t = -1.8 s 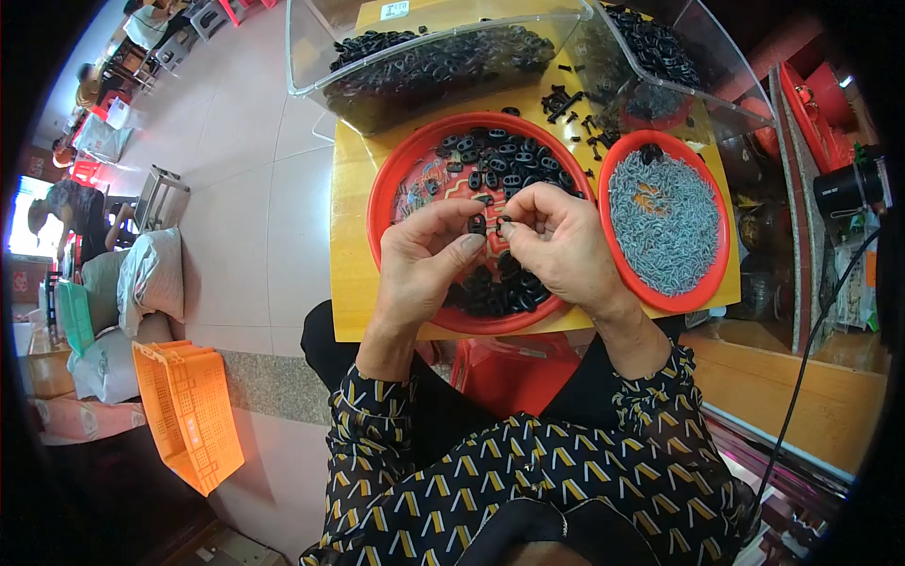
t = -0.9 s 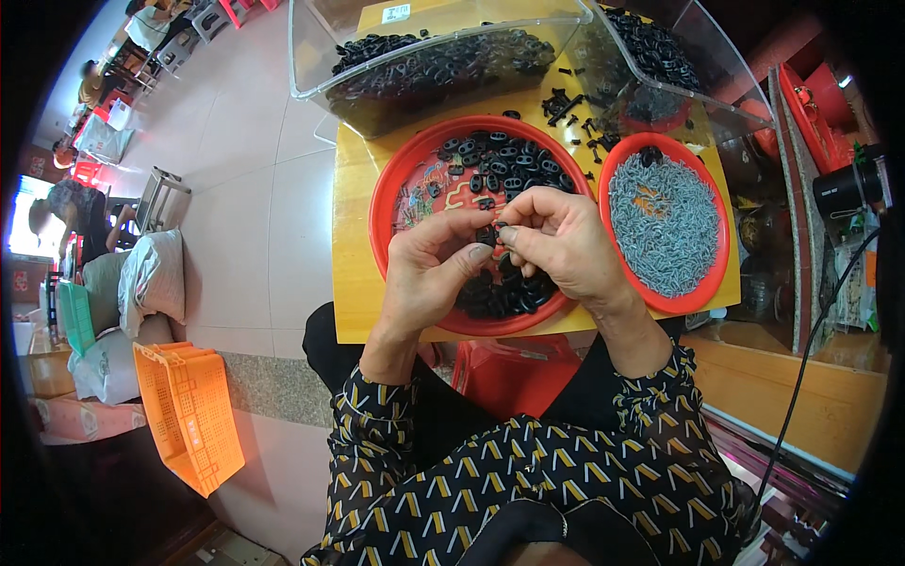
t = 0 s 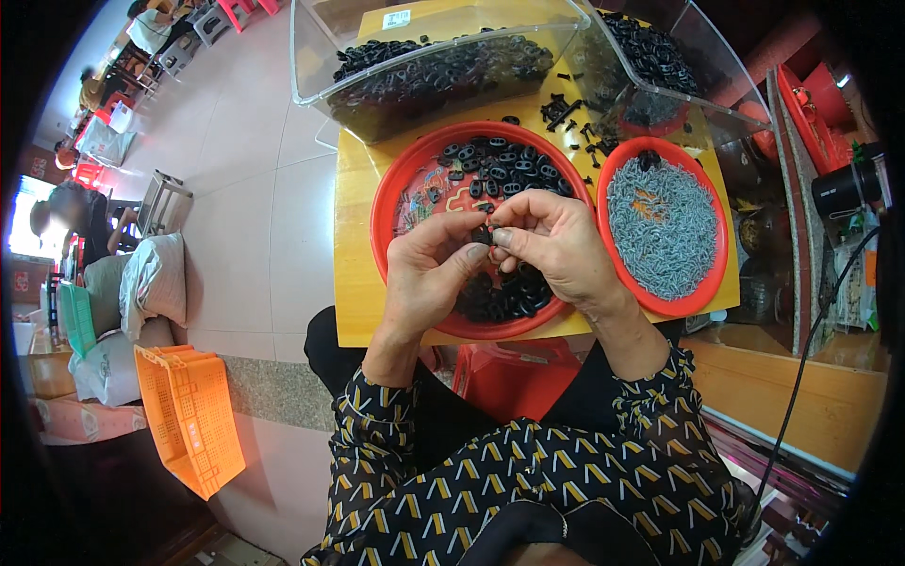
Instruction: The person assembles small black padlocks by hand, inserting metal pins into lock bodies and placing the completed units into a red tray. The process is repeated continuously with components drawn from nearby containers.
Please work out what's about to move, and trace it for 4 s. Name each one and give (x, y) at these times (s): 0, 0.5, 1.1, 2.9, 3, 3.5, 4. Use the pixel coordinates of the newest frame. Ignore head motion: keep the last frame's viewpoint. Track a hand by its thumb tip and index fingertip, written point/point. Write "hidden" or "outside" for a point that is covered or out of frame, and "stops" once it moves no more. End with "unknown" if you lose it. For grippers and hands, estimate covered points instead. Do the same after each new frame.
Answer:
black oval lock body: (482, 236) (481, 238) (461, 223) (484, 236) (482, 236) (489, 252) (492, 247)
small black lock insert: (492, 229) (493, 231) (503, 222) (497, 229) (494, 229) (499, 250) hidden
left hand: (485, 248)/(484, 219) (484, 251)/(485, 220) (466, 235)/(462, 207) (488, 249)/(485, 218) (486, 249)/(484, 218) (494, 263)/(493, 231) (495, 258)/(497, 227)
right hand: (500, 232)/(495, 223) (501, 236)/(498, 223) (508, 223)/(501, 211) (499, 233)/(496, 227) (498, 235)/(494, 228) (503, 254)/(501, 241) (503, 248)/(497, 236)

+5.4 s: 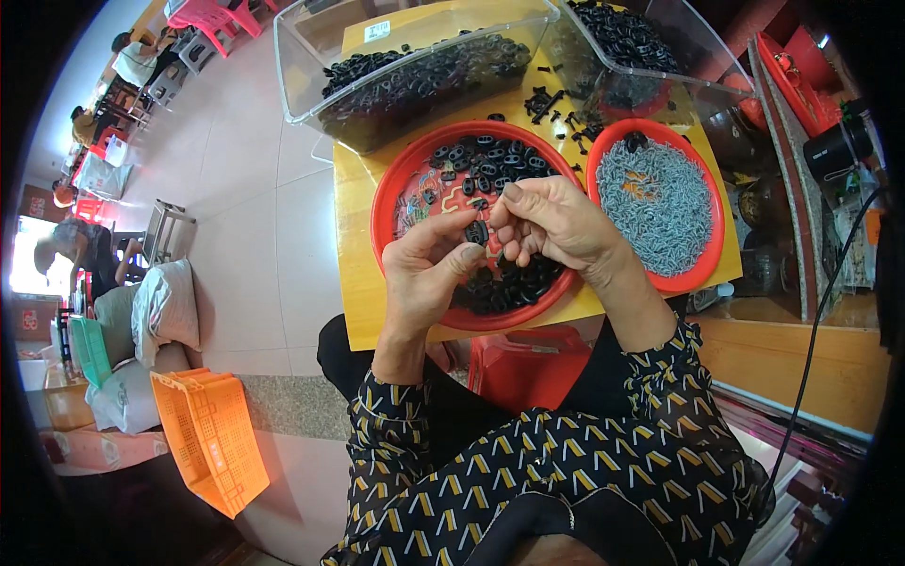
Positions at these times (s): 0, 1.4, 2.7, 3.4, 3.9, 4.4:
small metal spring pin: hidden hidden hidden (431, 204) (451, 212) (436, 212)
left hand: (479, 248)/(471, 213) (398, 247)/(399, 233) (432, 227)/(435, 206) (424, 212)/(415, 184) (450, 219)/(449, 206) (435, 216)/(433, 212)
right hand: (512, 191)/(499, 222) (505, 238)/(504, 227) (482, 279)/(472, 272) (456, 250)/(458, 241) (455, 211)/(454, 230) (490, 277)/(477, 275)

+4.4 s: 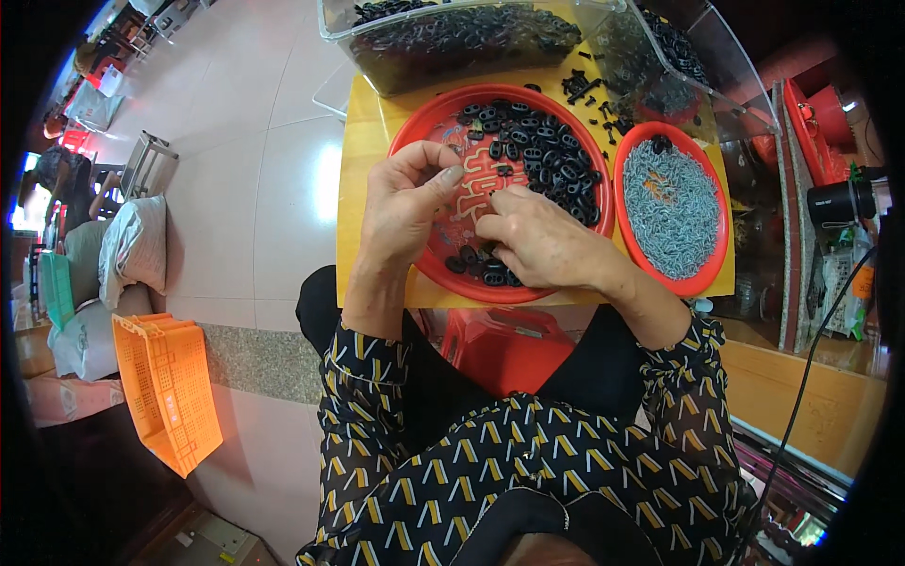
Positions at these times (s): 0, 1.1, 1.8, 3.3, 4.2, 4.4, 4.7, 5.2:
black oval lock body: hidden hidden hidden hidden hidden (500, 221) (502, 196) (493, 184)
small black lock insert: hidden (504, 193) (504, 195) (512, 193) (527, 175) (535, 170) (519, 178) (531, 180)
small metal spring pin: (462, 167) (494, 187) (498, 193) (508, 193) hidden hidden hidden hidden
left hand: (461, 171)/(459, 167) (483, 186)/(482, 177) (492, 194)/(484, 177) (500, 186)/(504, 198) (490, 248)/(504, 225) (494, 226)/(495, 209) (499, 206)/(505, 176) (490, 196)/(497, 164)
right hand: (503, 247)/(488, 243) (514, 197)/(513, 183) (515, 199)/(516, 191) (520, 191)/(516, 187) (534, 175)/(527, 168) (545, 169)/(535, 162) (533, 175)/(521, 169) (541, 177)/(533, 170)

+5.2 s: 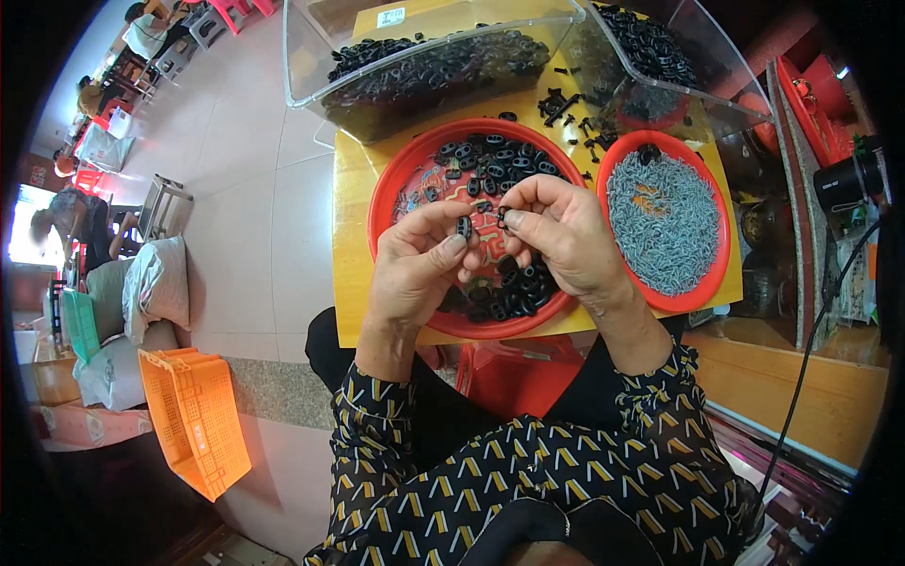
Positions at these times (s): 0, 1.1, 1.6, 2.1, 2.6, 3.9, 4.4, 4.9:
black oval lock body: (464, 228) (479, 241) (478, 238) (480, 245) (484, 247) (633, 39) hidden hidden
small black lock insert: (502, 218) (496, 237) (489, 233) (490, 244) hidden hidden hidden hidden
left hand: (461, 240)/(467, 207) (481, 255)/(483, 222) (480, 250)/(481, 219) (478, 254)/(482, 224) (487, 260)/(486, 227) (453, 237)/(446, 208) (485, 260)/(481, 256) (476, 257)/(478, 246)
right hand: (511, 214)/(503, 208) (501, 239)/(500, 229) (494, 236)/(491, 228) (495, 242)/(491, 232) (494, 245)/(498, 240) (627, 78)/(615, 89) (521, 208)/(521, 197) (495, 211)/(496, 206)

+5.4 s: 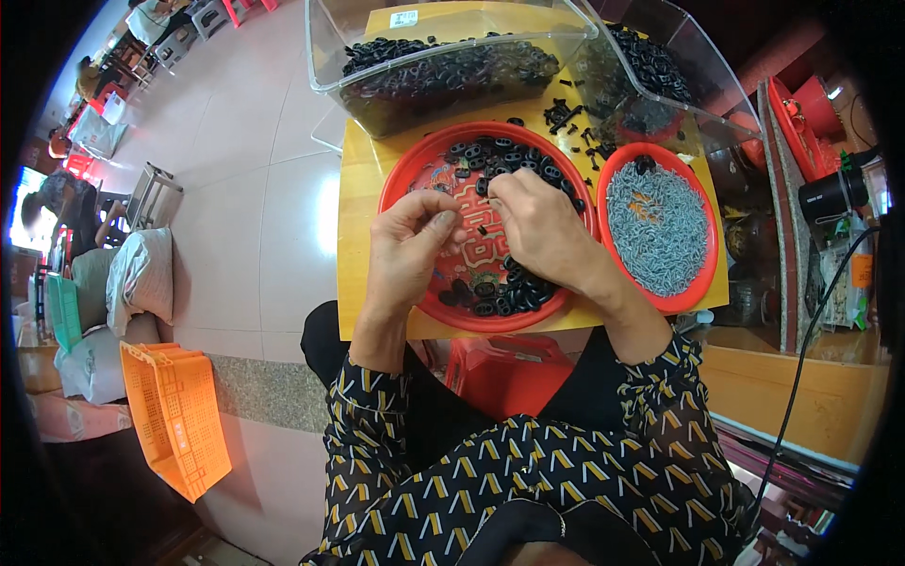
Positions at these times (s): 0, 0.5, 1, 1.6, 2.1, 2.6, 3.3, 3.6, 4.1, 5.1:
black oval lock body: hidden hidden hidden hidden hidden hidden hidden (460, 287) (468, 226) (464, 219)
small black lock insert: (483, 215) (478, 220) (489, 223) (488, 227) (486, 230) (490, 222) (494, 220) (507, 212) (501, 218) (512, 211)
small metal spring pin: (458, 211) (471, 215) (474, 217) (478, 223) (481, 228) (483, 221) (486, 223) hidden hidden hidden
left hand: (452, 214)/(457, 210) (463, 216)/(466, 214) (462, 219)/(464, 216) (466, 223)/(463, 204) (474, 230)/(470, 215) (473, 222)/(474, 203) (477, 228)/(473, 227) (456, 292)/(452, 274) (466, 233)/(462, 223) (466, 223)/(466, 201)
right hand: (493, 216)/(501, 200) (495, 226)/(493, 210) (499, 222)/(496, 218) (498, 227)/(491, 220) (493, 231)/(491, 229) (496, 222)/(492, 222) (500, 219)/(497, 219) (515, 211)/(511, 213) (509, 215)/(503, 216) (520, 208)/(515, 208)

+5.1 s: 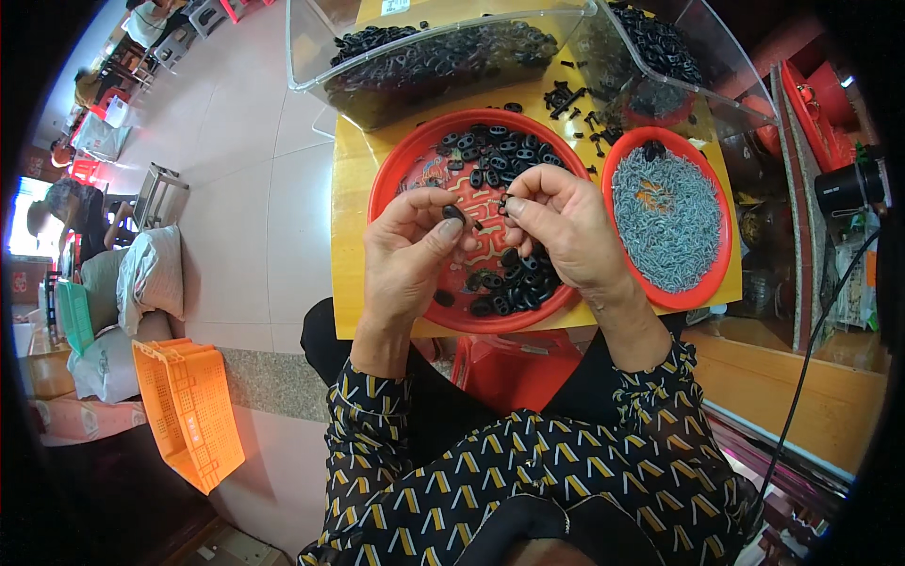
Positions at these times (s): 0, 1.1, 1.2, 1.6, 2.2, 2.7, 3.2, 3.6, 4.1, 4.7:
black oval lock body: (452, 215) (482, 231) (483, 232) (476, 232) (481, 234) (482, 236) (486, 242) (483, 229) (479, 224) hidden
small black lock insert: (505, 205) (497, 224) (497, 224) (498, 225) (495, 225) (492, 233) hidden hidden hidden hidden
left hand: (455, 219)/(455, 196) (481, 245)/(484, 211) (483, 247)/(486, 213) (477, 245)/(480, 214) (481, 248)/(484, 213) (480, 244)/(483, 211) (490, 251)/(490, 218) (479, 241)/(480, 203) (475, 241)/(472, 201) (415, 272)/(429, 262)
right hand: (514, 202)/(508, 201) (500, 226)/(501, 221) (499, 227)/(500, 222) (503, 225)/(500, 220) (500, 226)/(499, 223) (502, 232)/(498, 224) (500, 236)/(485, 225) (508, 215)/(490, 217) (502, 211)/(488, 222) (626, 88)/(607, 91)

